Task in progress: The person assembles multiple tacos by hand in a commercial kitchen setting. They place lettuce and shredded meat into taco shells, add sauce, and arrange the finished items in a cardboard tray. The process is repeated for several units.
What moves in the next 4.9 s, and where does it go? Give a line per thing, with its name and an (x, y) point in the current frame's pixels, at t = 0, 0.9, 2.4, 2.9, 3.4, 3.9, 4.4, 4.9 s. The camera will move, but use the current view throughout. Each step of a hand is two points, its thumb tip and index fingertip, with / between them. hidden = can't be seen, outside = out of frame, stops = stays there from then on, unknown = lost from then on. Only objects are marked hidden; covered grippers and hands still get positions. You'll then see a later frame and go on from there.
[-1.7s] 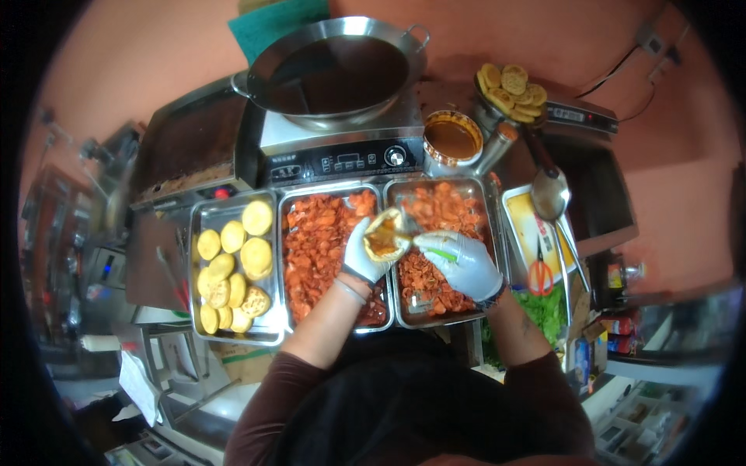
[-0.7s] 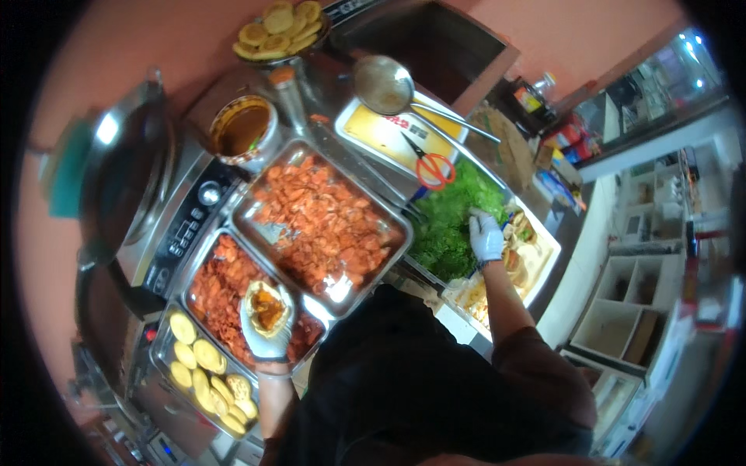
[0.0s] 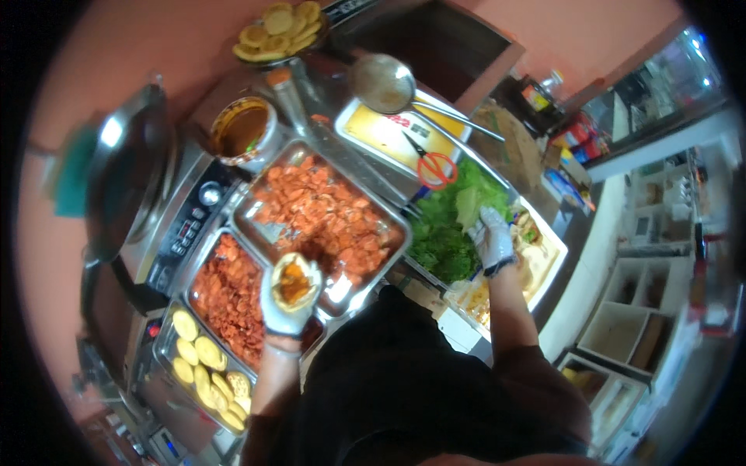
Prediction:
round yellow split bun: (294, 282) (297, 281) (317, 280) (307, 285) (271, 301) (273, 324) (282, 300) (283, 295)
green lettuce leaf: (471, 210) (297, 286) (319, 283) (303, 297) (273, 309) (275, 331) (283, 309) (284, 309)
handful of red seasoned meat: hidden hidden hidden hidden hidden (340, 257) (317, 270) (288, 300)
left hand: (268, 268)/(287, 256) (271, 264)/(295, 252) (287, 260)/(307, 252) (278, 270)/(296, 259) (242, 292)/(256, 277) (243, 320)/(255, 298) (253, 295)/(269, 281) (256, 288)/(279, 271)
right hand: (480, 211)/(478, 207) (330, 297)/(311, 283) (366, 266)/(367, 258) (323, 302)/(312, 290) (361, 265)/(355, 243) (359, 267)/(344, 252) (320, 283)/(305, 257) (294, 306)/(269, 285)

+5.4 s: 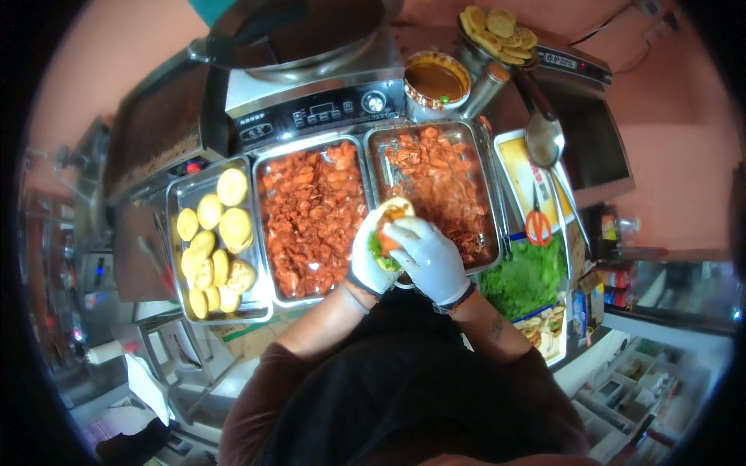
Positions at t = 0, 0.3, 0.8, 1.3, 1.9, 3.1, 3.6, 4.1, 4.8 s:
round yellow split bun: (392, 230) (388, 228) (380, 233) (334, 238) (344, 243) (368, 237) (374, 242) (381, 245) (379, 251)
green lettuce leaf: (377, 247) (369, 246) (363, 251) (320, 256) (329, 259) (353, 253) (359, 257) (363, 260) (362, 254)
handful of red seasoned meat: (390, 239) (391, 237) (381, 241) (336, 244) (346, 247) (369, 252) (378, 256) (384, 258) (378, 260)
handful of red seasoned meat: hidden hidden hidden hidden (453, 255) (378, 237) (372, 234) (380, 245) (378, 248)
left hand: (375, 212)/(401, 207) (370, 211)/(397, 205) (356, 211)/(382, 209) (310, 224)/(337, 211) (320, 225)/(350, 215) (346, 219)/(377, 215) (353, 221)/(383, 217) (361, 220)/(391, 218) (353, 228)/(387, 227)
right hand: (396, 252)/(392, 226) (394, 255)/(410, 221) (444, 239)/(443, 221) (414, 251)/(429, 233) (451, 243)/(454, 239) (381, 246)/(387, 232) (385, 242)/(385, 222) (406, 242)/(391, 230) (386, 236)/(378, 225)

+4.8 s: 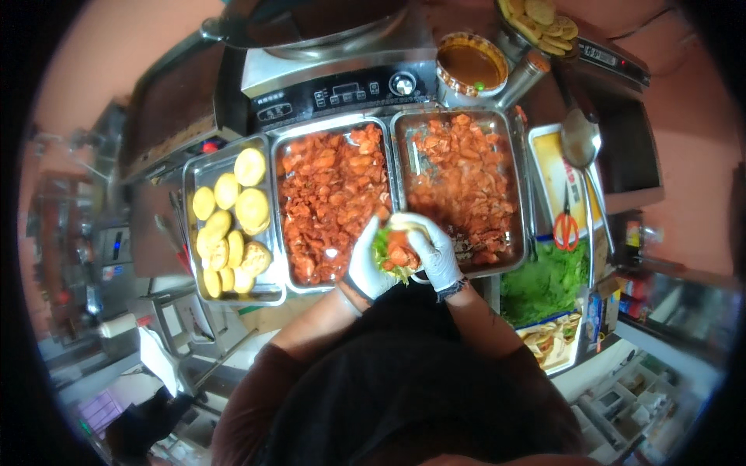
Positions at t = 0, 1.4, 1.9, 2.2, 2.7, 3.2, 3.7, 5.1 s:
round yellow split bun: (399, 245) (465, 328) (518, 381) (521, 380) (549, 377) (538, 393) (519, 387) (501, 359)
green lettuce leaf: (381, 246) (454, 331) (513, 382) (518, 381) (549, 382) (541, 399) (522, 391) (500, 358)
brown paper sleeve: hidden hidden (553, 346) (553, 346) (553, 346) (556, 345) (507, 350) (506, 358)
left hand: (374, 217)/(409, 219) (473, 299)/(487, 312) (533, 354)/(537, 364) (539, 355)/(543, 363) (569, 349)/(560, 351) (549, 351)/(549, 349) (499, 357)/(502, 356) (496, 373)/(502, 359)
right hand: (407, 230)/(400, 217) (462, 326)/(470, 315) (517, 388)/(528, 376) (508, 393)/(539, 372) (541, 382)/(555, 376) (540, 399)/(540, 394) (520, 392)/(525, 384) (487, 369)/(511, 363)

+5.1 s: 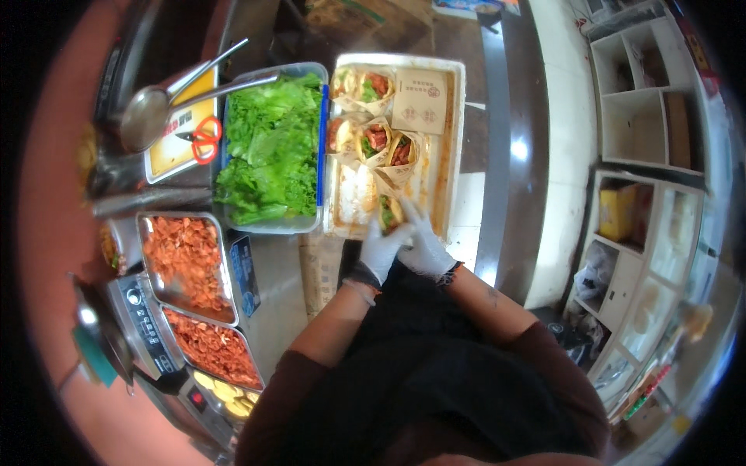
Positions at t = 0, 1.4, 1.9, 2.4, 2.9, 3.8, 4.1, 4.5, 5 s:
round yellow split bun: (390, 212) (377, 202) (380, 202) (399, 205) (430, 157) (434, 145) (367, 149) (367, 149) hidden
round yellow split bun: (204, 380) (204, 380) (204, 380) (204, 380) (204, 380) (204, 380) (206, 386) (212, 364) (206, 364)
green lettuce leaf: (386, 214) (370, 201) (384, 201) (408, 179) (434, 157) hidden hidden hidden hidden
brown paper sleeve: (392, 203) (374, 194) (377, 196) (392, 195) (429, 153) (428, 147) (361, 157) (361, 157) hidden
left hand: (407, 225)/(397, 205) (362, 220)/(350, 203) (363, 213)/(361, 211) (395, 226)/(390, 222) (369, 235)/(373, 226) (255, 341)/(253, 332) (207, 377)/(201, 377) (206, 373)/(212, 371) (205, 382)/(199, 377)
right hand: (399, 235)/(402, 197) (362, 213)/(387, 182) (371, 213)/(391, 181) (395, 215)/(410, 186) (422, 168)/(445, 144) (432, 143)/(454, 117) (371, 158)/(371, 124) (261, 240)/(238, 221) (213, 379)/(193, 368)

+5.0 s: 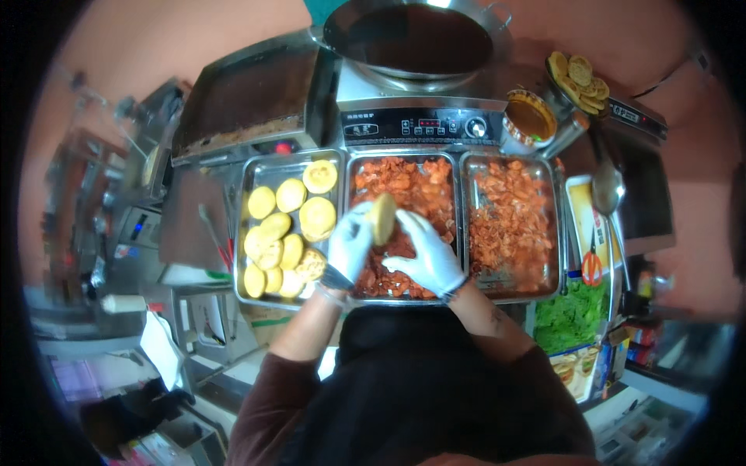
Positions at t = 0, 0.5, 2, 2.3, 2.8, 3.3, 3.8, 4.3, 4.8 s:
round yellow split bun: (382, 218) (408, 232) (459, 193) (471, 173) (487, 161) (485, 180) (459, 191) (425, 222) (445, 228)
green-handled sauce brush: (537, 139) (537, 139) (531, 138) (557, 126) (543, 179) (535, 188) (554, 134) (541, 140) (541, 140)
left hand: (366, 220)/(369, 207) (389, 244)/(394, 241) (441, 170)/(469, 167) (455, 154)/(480, 149) (470, 142)/(496, 140) (469, 153)/(489, 154) (441, 171)/(468, 168) (422, 196)/(445, 200) (455, 202)/(472, 210)
right hand: (394, 254)/(404, 217) (426, 225)/(418, 212) (531, 144)/(535, 128) (557, 128)/(554, 123) (553, 197)/(553, 189) (534, 194)/(537, 182) (560, 147)/(559, 135) (574, 307)/(576, 303) (582, 321)/(586, 314)

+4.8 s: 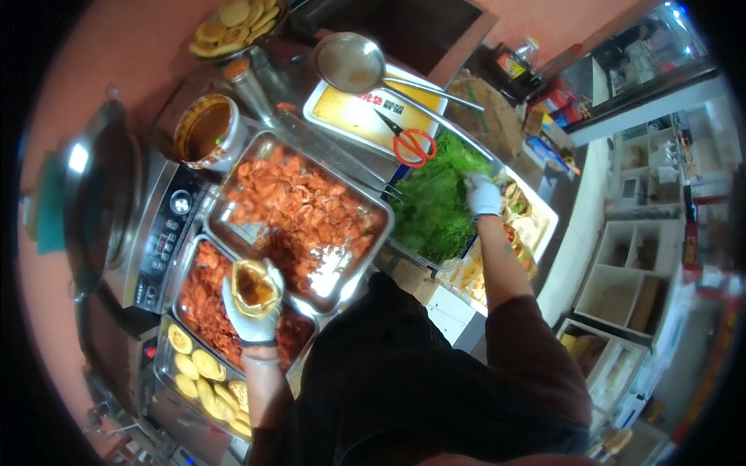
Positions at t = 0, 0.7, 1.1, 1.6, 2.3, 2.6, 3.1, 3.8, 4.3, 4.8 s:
round yellow split bun: (254, 288) (290, 267) (282, 281) (265, 297) (269, 291) (271, 281) (279, 281) (266, 288) stops
green lettuce leaf: (469, 183) (293, 269) (280, 282) (267, 297) (271, 293) (264, 286) (276, 293) (269, 300) hidden hidden
handful of red seasoned meat: hidden hidden hidden hidden (342, 221) (280, 277) (269, 286) (277, 292) (264, 294) (268, 297)
left hand: (225, 279)/(244, 262) (261, 262)/(281, 241) (251, 274)/(273, 258) (237, 295)/(253, 276) (243, 287)/(258, 270) (242, 278)/(259, 258) (255, 272)/(266, 256) (242, 283)/(261, 258) (237, 283)/(254, 264) (244, 281)/(252, 262)
right hand: (469, 184)/(468, 173) (299, 260)/(293, 253) (301, 294)/(273, 284) (348, 244)/(337, 192) (333, 224)/(332, 215) (283, 282)/(278, 271) (263, 289)/(253, 273) (270, 296)/(258, 288) (278, 301)/(259, 284) (276, 290)/(264, 279)

